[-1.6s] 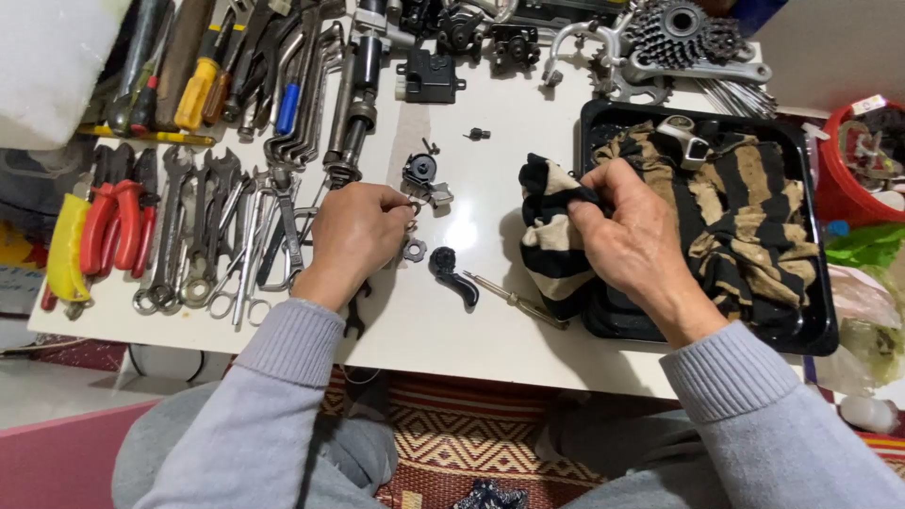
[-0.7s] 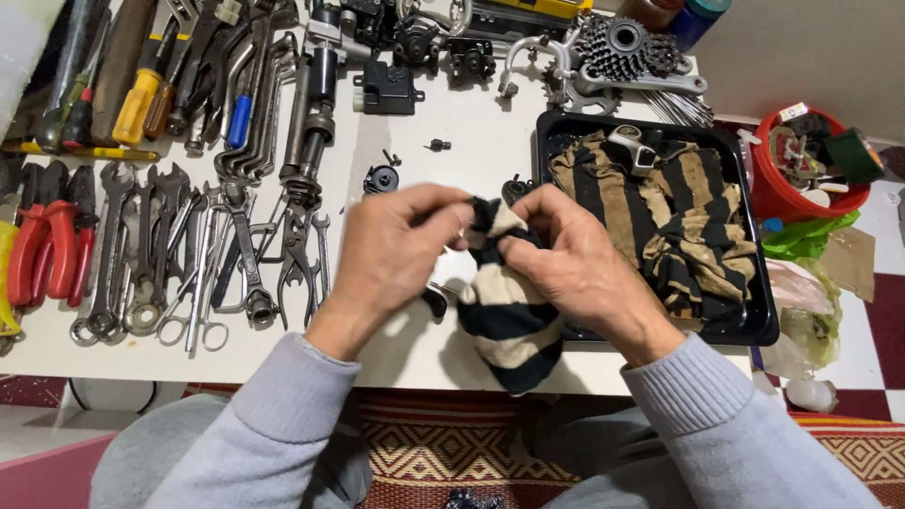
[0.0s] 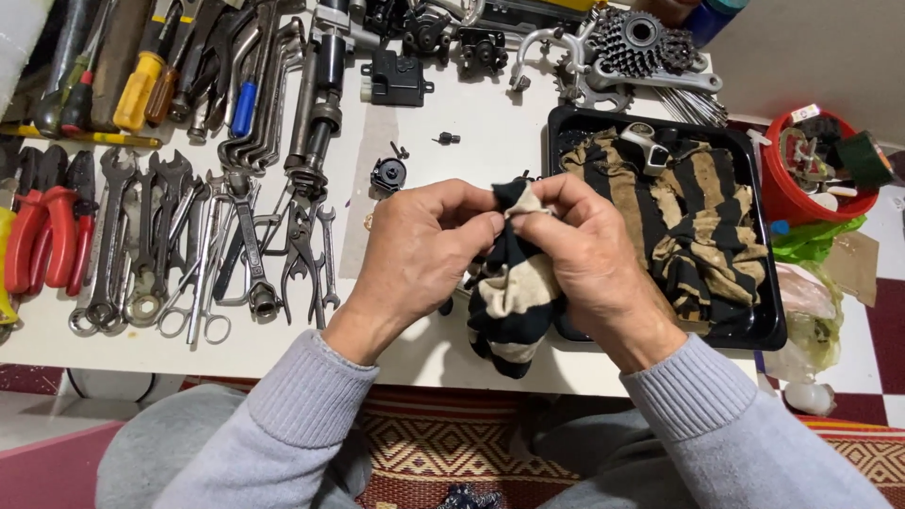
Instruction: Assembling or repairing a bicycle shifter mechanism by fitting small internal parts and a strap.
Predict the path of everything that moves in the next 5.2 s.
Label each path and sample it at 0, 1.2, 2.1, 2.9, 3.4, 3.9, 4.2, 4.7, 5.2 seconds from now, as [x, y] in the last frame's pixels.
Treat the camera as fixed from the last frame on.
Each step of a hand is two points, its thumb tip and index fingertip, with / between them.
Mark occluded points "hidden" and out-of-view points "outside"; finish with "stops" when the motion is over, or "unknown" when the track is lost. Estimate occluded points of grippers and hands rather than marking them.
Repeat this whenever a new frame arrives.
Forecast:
black and beige striped cloth: [512, 283] [530, 279] [517, 311] [530, 301] [541, 304] [538, 307] [537, 304] [523, 270] [513, 284]
flat silver washer: hidden [496, 203] [505, 204] [522, 216] [526, 221] [517, 216] [512, 213] [504, 209] [503, 221]
left hand: [501, 218]/[502, 207] [482, 201]/[483, 198] [490, 199]/[497, 199] [505, 219]/[516, 209] [507, 226]/[520, 217] [507, 221]/[515, 209] [509, 220]/[518, 215] [496, 212]/[495, 211] [503, 214]/[501, 204]
right hand: [510, 224]/[511, 202] [531, 204]/[523, 195] [503, 238]/[502, 238] [519, 224]/[516, 228] [521, 235]/[517, 240] [519, 232]/[515, 240] [520, 229]/[516, 237] [548, 205]/[527, 188] [524, 225]/[520, 213]

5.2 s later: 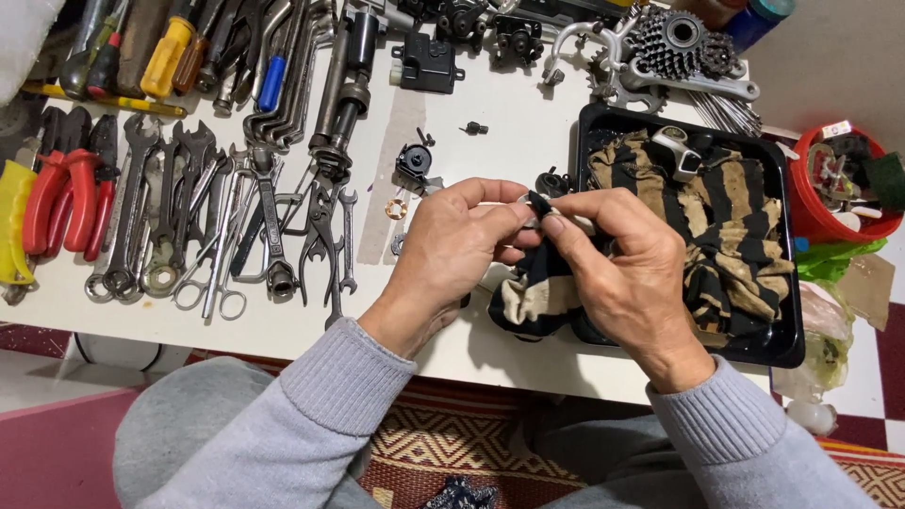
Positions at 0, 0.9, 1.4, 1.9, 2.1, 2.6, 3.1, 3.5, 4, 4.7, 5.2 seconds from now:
black and beige striped cloth: [537, 280] [537, 285] [526, 297] [520, 292] [521, 300] [529, 291] [537, 288] [525, 293] [525, 299] stops
left hand: [531, 208]/[529, 198] [533, 215]/[536, 204] [532, 223]/[538, 212] [516, 219]/[531, 212] [521, 221]/[528, 213] [521, 218]/[522, 218] [532, 223]/[532, 213] [525, 215]/[525, 202] [523, 221]/[524, 226] [528, 225]/[533, 235] [540, 229]/[549, 229]
right hand: [554, 220]/[550, 208] [568, 209]/[570, 209] [551, 226]/[552, 228] [535, 234]/[533, 227] [538, 236]/[537, 220] [548, 226]/[539, 208] [551, 224]/[551, 225] [547, 230]/[544, 219] [545, 234]/[542, 237] [548, 236]/[546, 242] [552, 243]/[549, 249]

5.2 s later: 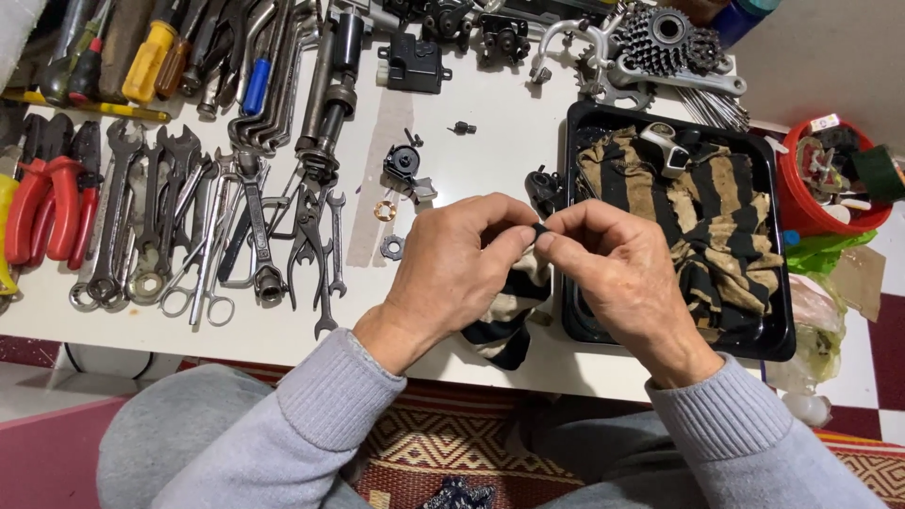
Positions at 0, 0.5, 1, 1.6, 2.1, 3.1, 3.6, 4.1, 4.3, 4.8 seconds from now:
black and beige striped cloth: [515, 301] [512, 299] [504, 310] [515, 304] [512, 303] [520, 283] [515, 292] [520, 300] stops
left hand: [527, 226]/[536, 226] [526, 225]/[533, 221] [529, 217]/[539, 204] [532, 224]/[542, 208] [528, 229]/[545, 218] [529, 223]/[531, 219] [529, 223]/[534, 219] [537, 226]/[544, 220] stops
right hand: [540, 240]/[537, 246] [539, 234]/[540, 244] [532, 244]/[533, 252] [543, 233]/[544, 237] [544, 232]/[543, 238] [558, 216]/[568, 194] [547, 234]/[551, 212] [558, 233]/[572, 203] [555, 233]/[570, 205] [555, 240]/[570, 208]

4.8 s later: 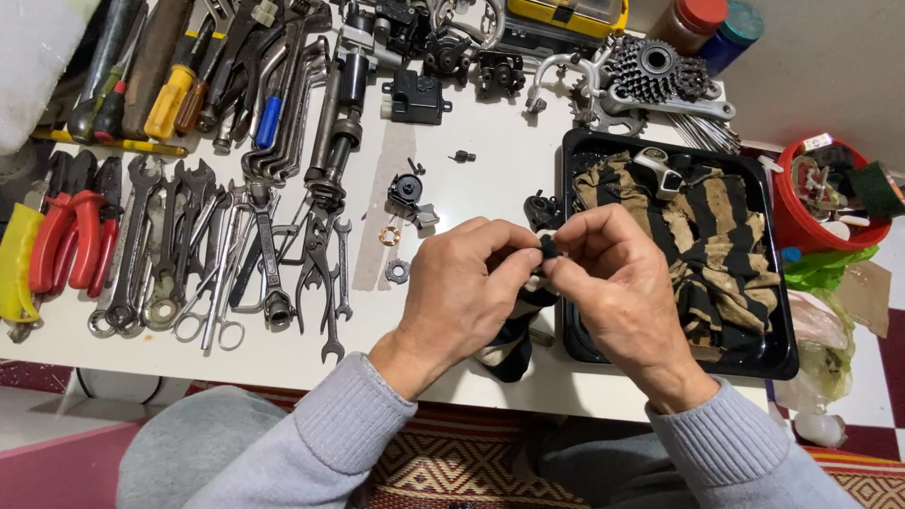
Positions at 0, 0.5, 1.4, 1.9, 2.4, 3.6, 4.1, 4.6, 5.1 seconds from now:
black and beige striped cloth: [516, 322] [516, 323] [511, 313] [519, 307] [517, 308] [513, 294] stops
flat silver washer: hidden hidden [542, 226] [544, 235] hidden [499, 227] [452, 238] [417, 246] [417, 246]
left hand: [531, 251]/[540, 242] [533, 248]/[544, 243] [538, 241]/[533, 234] [538, 242]/[541, 236] [537, 242]/[539, 236] [493, 234]/[491, 223] [378, 239]/[402, 237] [379, 234]/[396, 244] [363, 241]/[374, 233]
right hand: [548, 263]/[560, 233] [542, 266]/[556, 233] [544, 250]/[553, 237] [579, 225]/[591, 215] [551, 246]/[565, 223] [568, 244]/[584, 220] [583, 257]/[591, 240] [583, 266]/[589, 246] [595, 252]/[599, 242]

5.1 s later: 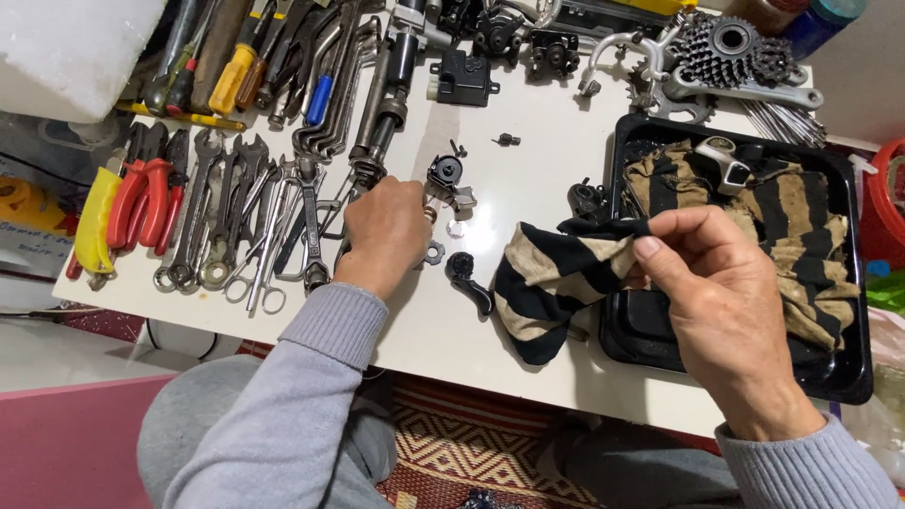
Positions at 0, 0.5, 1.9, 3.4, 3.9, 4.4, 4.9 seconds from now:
black and beige striped cloth: [552, 283] [567, 283] [554, 301] [565, 300] [568, 302] [570, 307] [576, 305]
copper ring washer: [428, 215] [505, 211] hidden hidden hidden hidden hidden
left hand: [404, 220]/[415, 213] [505, 220]/[501, 204] [583, 234]/[587, 226] [584, 235]/[588, 220] [584, 230]/[591, 215] [593, 229]/[605, 221] [604, 224]/[610, 226]
right hand: [642, 241]/[647, 231] [645, 236]/[656, 225] [597, 229]/[602, 223] [625, 217]/[637, 200] [601, 225]/[615, 202] [605, 230]/[622, 205] [617, 232]/[628, 210]

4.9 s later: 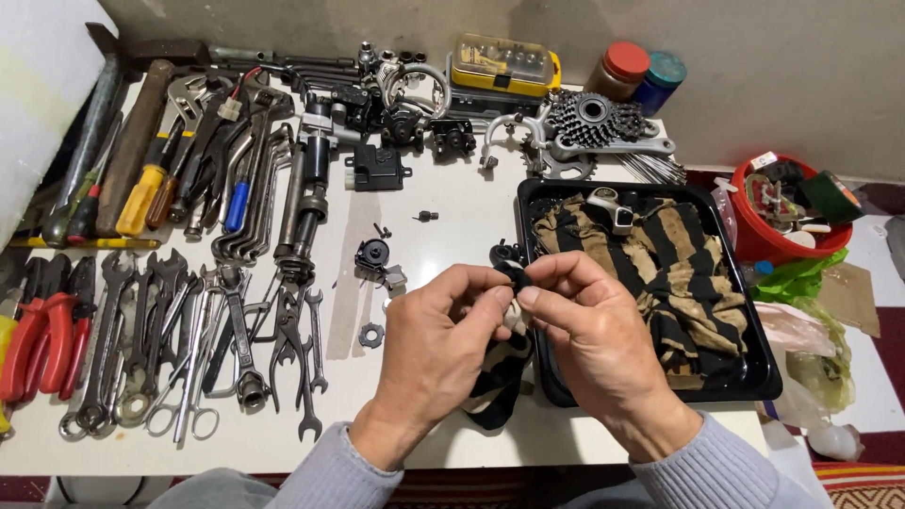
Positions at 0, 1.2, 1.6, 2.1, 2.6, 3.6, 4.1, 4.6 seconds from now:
left hand: [506, 292]/[513, 291] [507, 286]/[511, 291] [491, 285]/[496, 297] [479, 270]/[486, 277] [495, 282]/[496, 289] [493, 292]/[503, 301] [489, 289]/[491, 291] [485, 281]/[492, 286]
right hand: [522, 294]/[528, 272] [515, 293]/[516, 272] [507, 294]/[510, 269] [511, 291]/[515, 274] [514, 286]/[530, 272] [504, 297]/[509, 273] stops

